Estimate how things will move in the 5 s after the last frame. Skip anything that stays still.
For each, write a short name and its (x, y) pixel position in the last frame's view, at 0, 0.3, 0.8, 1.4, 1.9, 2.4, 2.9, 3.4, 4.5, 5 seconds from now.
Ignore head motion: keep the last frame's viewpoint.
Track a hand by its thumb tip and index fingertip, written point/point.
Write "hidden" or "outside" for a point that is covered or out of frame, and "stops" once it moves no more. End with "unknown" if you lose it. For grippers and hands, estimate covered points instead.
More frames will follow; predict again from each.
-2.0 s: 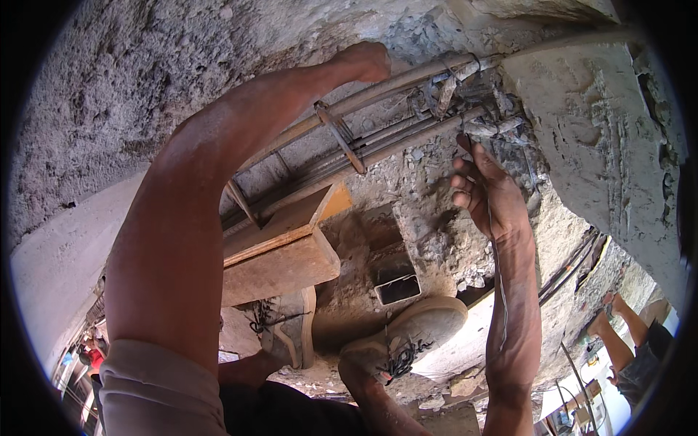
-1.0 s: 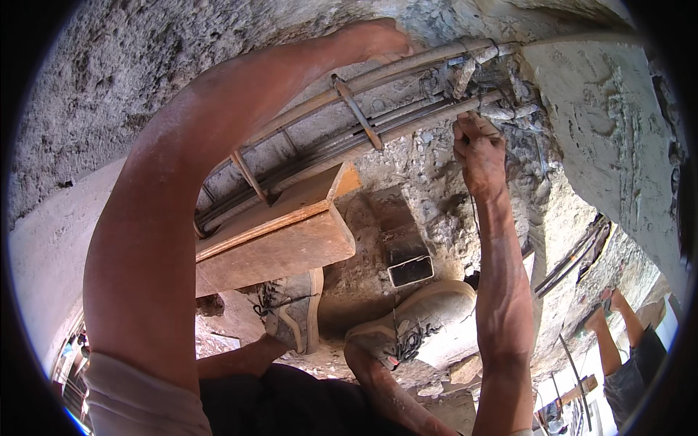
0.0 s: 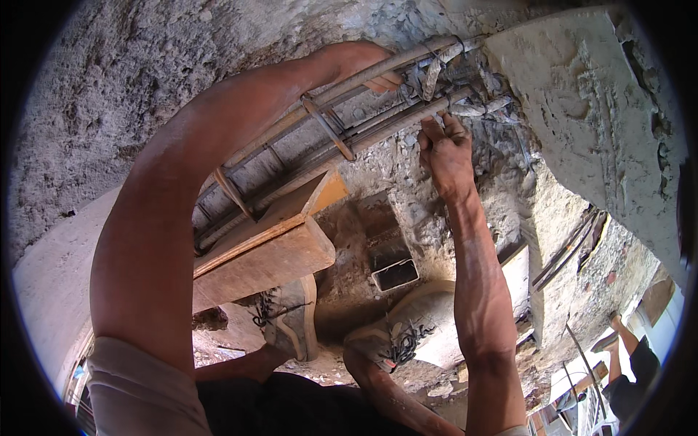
thin tie wire: (448, 216) (450, 218) (454, 197) (460, 198) (475, 198) (456, 195) (449, 194) (411, 116) (389, 132) (362, 139)
left hand: (400, 56)/(400, 75) (375, 50)/(369, 53) (399, 113)/(390, 85) (379, 78)/(372, 53) (389, 76)/(386, 73) (407, 83)/(396, 84) (405, 81)/(396, 81) (399, 73)/(398, 79) (415, 74)/(401, 79) (396, 80)/(384, 67)
right hand: (424, 115)/(420, 117) (428, 114)/(424, 126) (436, 123)/(432, 113) (446, 120)/(435, 109) (452, 127)/(445, 125) (446, 112)/(443, 114) (440, 112)/(437, 107) (412, 121)/(410, 107) (382, 130)/(377, 122) (376, 138)/(369, 131)

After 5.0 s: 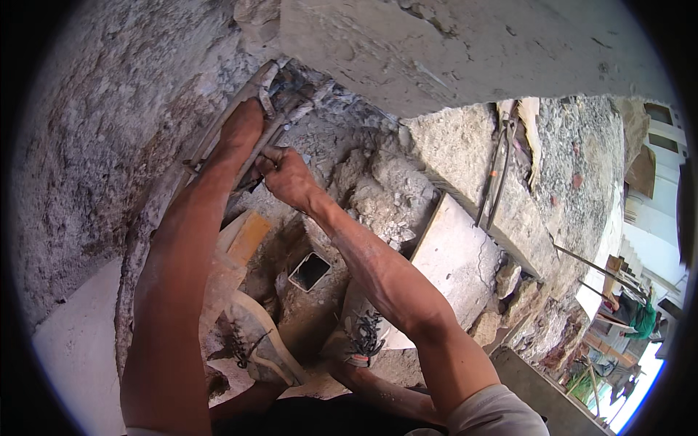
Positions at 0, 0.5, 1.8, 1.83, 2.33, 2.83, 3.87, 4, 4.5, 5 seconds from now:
long-handled metal pincers: (497, 172) (497, 172) (312, 185) (308, 185) (292, 178) (272, 188) (312, 184) (317, 181) (321, 166) (321, 176)
thin tie wire: (257, 174) (329, 265) (292, 213) (290, 213) (308, 244) (317, 266) (379, 259) (376, 264) (362, 270) (349, 275)
left hand: (267, 114)/(257, 108) (262, 111)/(256, 116) (267, 125)/(266, 125) (267, 126)/(265, 126) (266, 121)/(269, 123) (272, 123)/(272, 125) (319, 164)/(328, 164) (330, 154)/(339, 151) (329, 139)/(335, 150) (312, 134)/(323, 140)
right hand: (262, 169)/(257, 165) (414, 240)/(417, 240) (319, 204)/(311, 175) (311, 201)/(305, 172) (280, 175)/(287, 162) (276, 158)/(259, 180) (311, 188)/(304, 198) (306, 207)/(308, 205) (309, 184)/(330, 173) (309, 196)/(298, 205)

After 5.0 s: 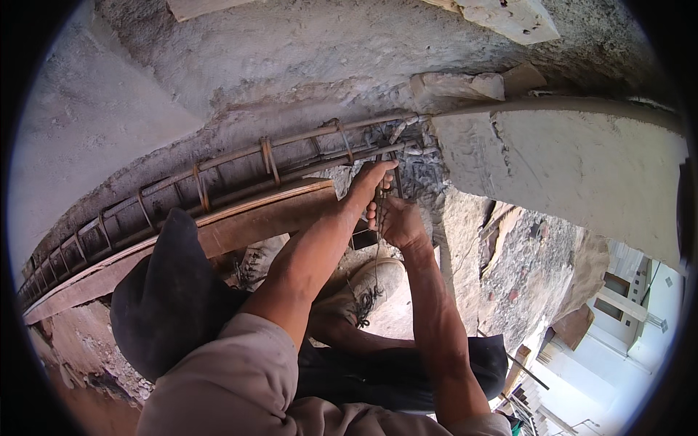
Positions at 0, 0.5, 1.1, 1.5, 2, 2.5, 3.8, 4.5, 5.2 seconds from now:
long-handled metal pincers: (388, 190) (393, 185) (388, 188) (394, 189) (383, 187) (391, 194) (390, 188) (386, 191) (374, 188)
thin tie wire: (377, 256) (392, 258) (391, 271) (411, 266) (402, 263) (394, 261) (393, 271) (380, 267) (360, 259)
left hand: (394, 163)/(390, 170) (403, 164)/(402, 170) (393, 157)/(381, 162) (399, 171)/(405, 174) (396, 162)/(394, 174) (401, 170)/(402, 176) (394, 166)/(395, 175) (406, 161)/(391, 161) (377, 182)/(369, 178)
right hand: (385, 196)/(371, 197) (382, 201)/(392, 193) (380, 197)/(366, 197) (388, 203)/(383, 210) (374, 197)/(381, 196) (389, 206)/(380, 210) (401, 185)/(378, 185) (379, 193)/(368, 195) (380, 186)/(362, 183)

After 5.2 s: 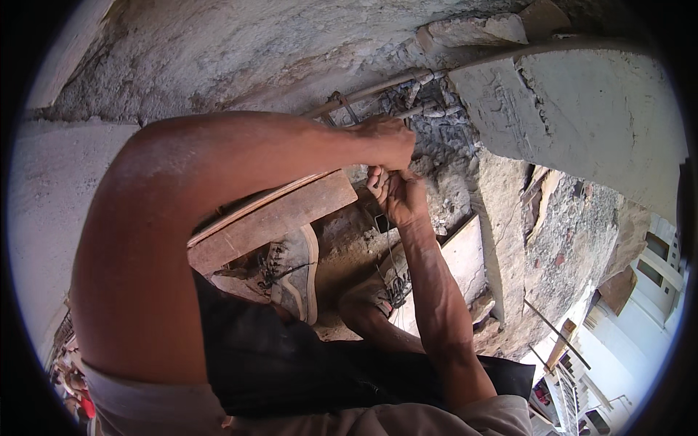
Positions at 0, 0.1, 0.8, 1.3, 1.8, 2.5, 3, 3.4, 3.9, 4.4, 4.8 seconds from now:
long-handled metal pincers: (393, 161) (397, 149) (382, 153) (388, 149) (386, 152) (387, 151) (384, 158) (390, 148) (383, 150) (372, 152) (373, 157)
thin tie wire: (387, 242) (383, 239) (376, 240) (375, 242) hidden hidden hidden (378, 235) (381, 229) (360, 240) (353, 237)
left hand: (394, 156)/(386, 151) (393, 133)/(381, 130) (405, 115)/(407, 123) (397, 106)/(400, 117) (397, 111)/(397, 121) (352, 97)/(352, 91) (401, 133)/(392, 121) (390, 116)/(374, 114) (397, 134)/(376, 123) (398, 140)/(381, 135) (393, 144)/(374, 129)
right hand: (400, 158)/(378, 158) (403, 161)/(377, 160) (380, 163)/(363, 170) (366, 175)/(377, 166) (375, 170)/(376, 176) (368, 164)/(367, 174) (368, 160)/(361, 165) (386, 155)/(365, 155) (387, 154)/(363, 156) (362, 154)/(351, 161) (361, 160)/(350, 164)

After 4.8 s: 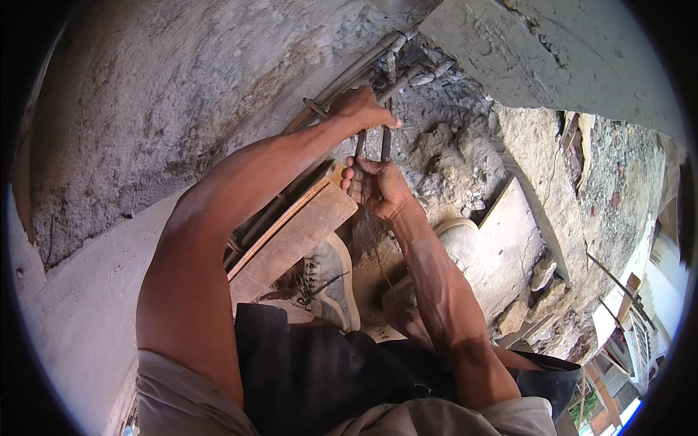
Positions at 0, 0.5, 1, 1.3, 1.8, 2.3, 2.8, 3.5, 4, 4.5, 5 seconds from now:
long-handled metal pincers: (374, 144) (377, 141) (377, 148) (371, 135) (379, 140) (381, 141) (385, 135) (388, 132) (385, 133) (385, 137) (387, 142)
thin tie wire: (373, 238) (375, 240) (376, 242) (380, 233) (386, 235) (391, 237) (406, 224) (430, 204) (374, 216) (371, 236) (387, 239)
left hand: (393, 122)/(368, 112) (396, 111)/(382, 117) (393, 113)/(372, 97) (393, 110)/(377, 100) (393, 116)/(381, 117) (381, 112)/(374, 104) (371, 118)/(371, 111) (374, 112)/(371, 108) (397, 101)/(385, 98) (402, 119)/(383, 113) (399, 119)/(380, 104)
right hand: (359, 152)/(349, 161) (364, 161)/(393, 146) (356, 166)/(363, 160) (368, 144)/(355, 156) (359, 167)/(400, 149) (371, 143)/(378, 152) (406, 157)/(410, 146) (366, 170)/(412, 131) (373, 159)/(366, 143) (387, 143)/(365, 156) (373, 174)/(374, 155)

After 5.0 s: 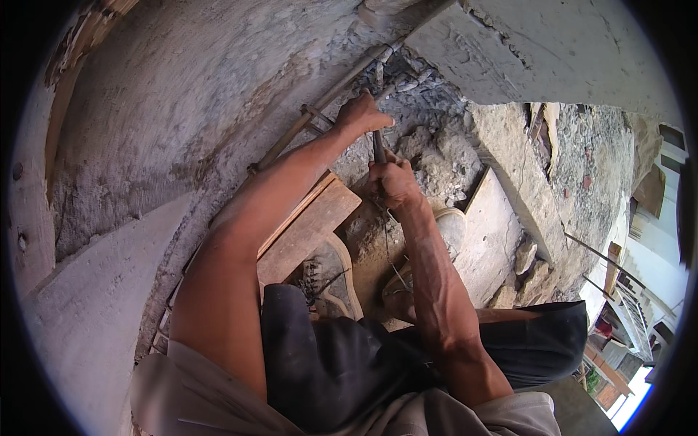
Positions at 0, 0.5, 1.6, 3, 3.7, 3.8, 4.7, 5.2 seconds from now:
long-handled metal pincers: (378, 147) (370, 144) (376, 141) (376, 145) (391, 142) (389, 143) (365, 161) (357, 139)
thin tie wire: (386, 234) (375, 230) (397, 223) (380, 227) (389, 236) (389, 235) hidden hidden
left hand: (388, 126)/(369, 114) (385, 120)/(370, 118) (394, 122)/(376, 121) (390, 123)/(367, 115) (400, 125)/(374, 117) (401, 128)/(375, 119) (372, 120)/(366, 118) (360, 120)/(356, 110)
right hand: (370, 175)/(368, 159) (369, 141)/(350, 154) (373, 140)/(355, 154) (383, 140)/(354, 153) (379, 166)/(380, 154) (382, 165)/(381, 155) (395, 149)/(400, 156) (392, 124)/(403, 113)

